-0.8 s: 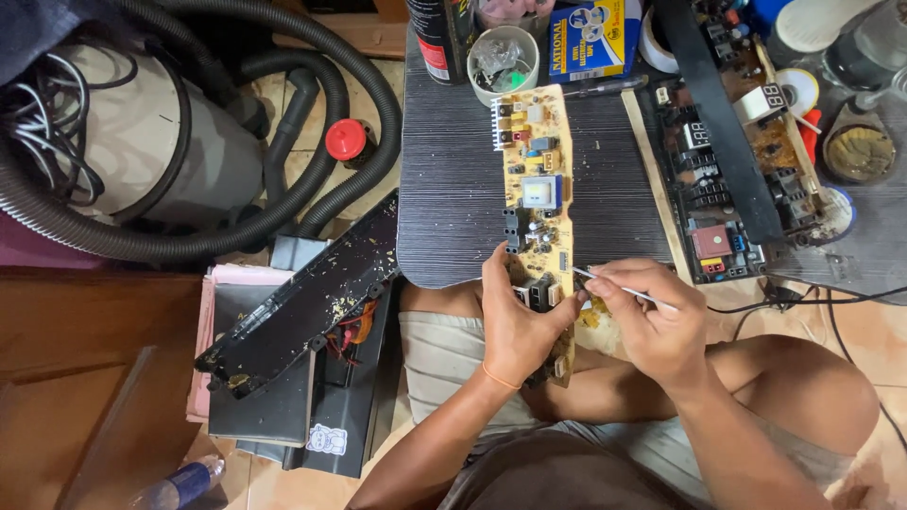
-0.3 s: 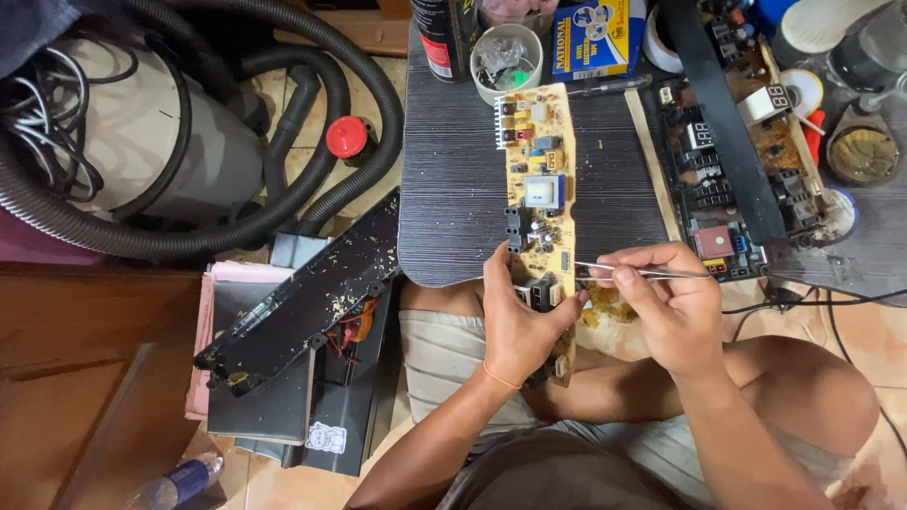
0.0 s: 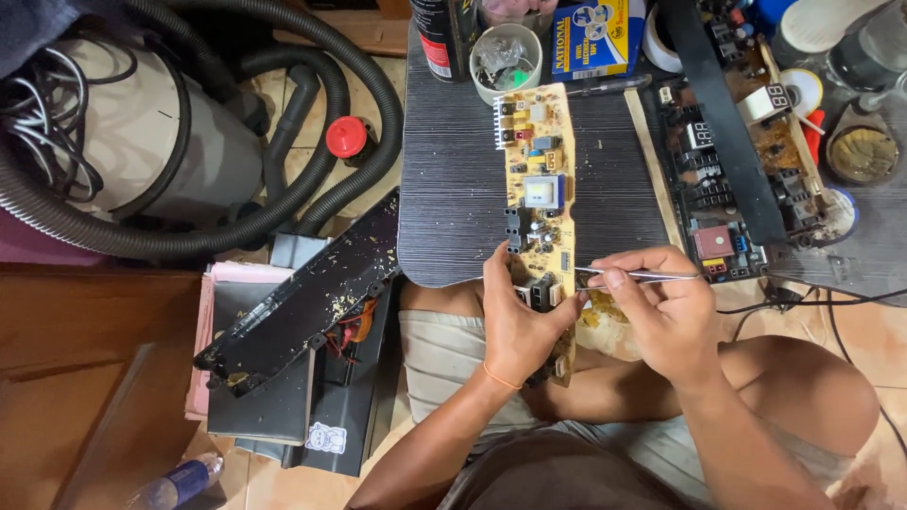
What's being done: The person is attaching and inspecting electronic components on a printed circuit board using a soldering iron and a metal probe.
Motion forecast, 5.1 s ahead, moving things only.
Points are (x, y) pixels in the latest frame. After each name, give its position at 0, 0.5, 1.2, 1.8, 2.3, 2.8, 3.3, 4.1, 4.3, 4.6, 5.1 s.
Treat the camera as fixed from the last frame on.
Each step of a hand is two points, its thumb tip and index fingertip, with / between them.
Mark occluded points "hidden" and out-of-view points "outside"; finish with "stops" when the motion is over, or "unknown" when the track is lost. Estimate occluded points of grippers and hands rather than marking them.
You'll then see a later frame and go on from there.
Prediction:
metal tweezers: (639, 275) (626, 289) (635, 279) (637, 267) (627, 291) (637, 268) (633, 286) (636, 282) (627, 294) (636, 270) (641, 269)

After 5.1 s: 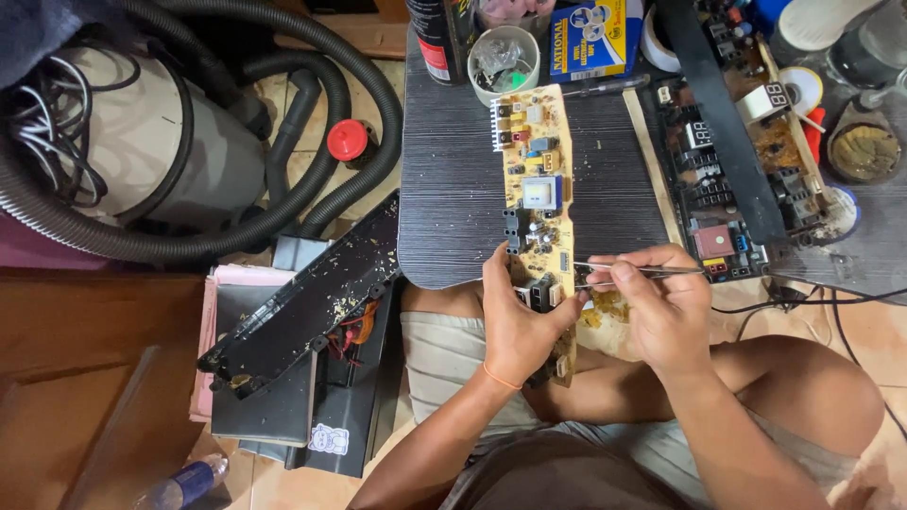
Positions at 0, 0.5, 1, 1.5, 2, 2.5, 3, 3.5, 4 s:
metal tweezers: (639, 269) (629, 281) (632, 277) (628, 277) (630, 280) (636, 267) (637, 271) (628, 284) (624, 289)
right hand: (619, 266)/(622, 259) (596, 277)/(602, 273) (600, 272)/(606, 268) (594, 272)/(600, 268) (597, 273)/(603, 271) (604, 264)/(606, 262) (602, 265)/(608, 262) (595, 274)/(599, 269) (593, 277)/(596, 273)

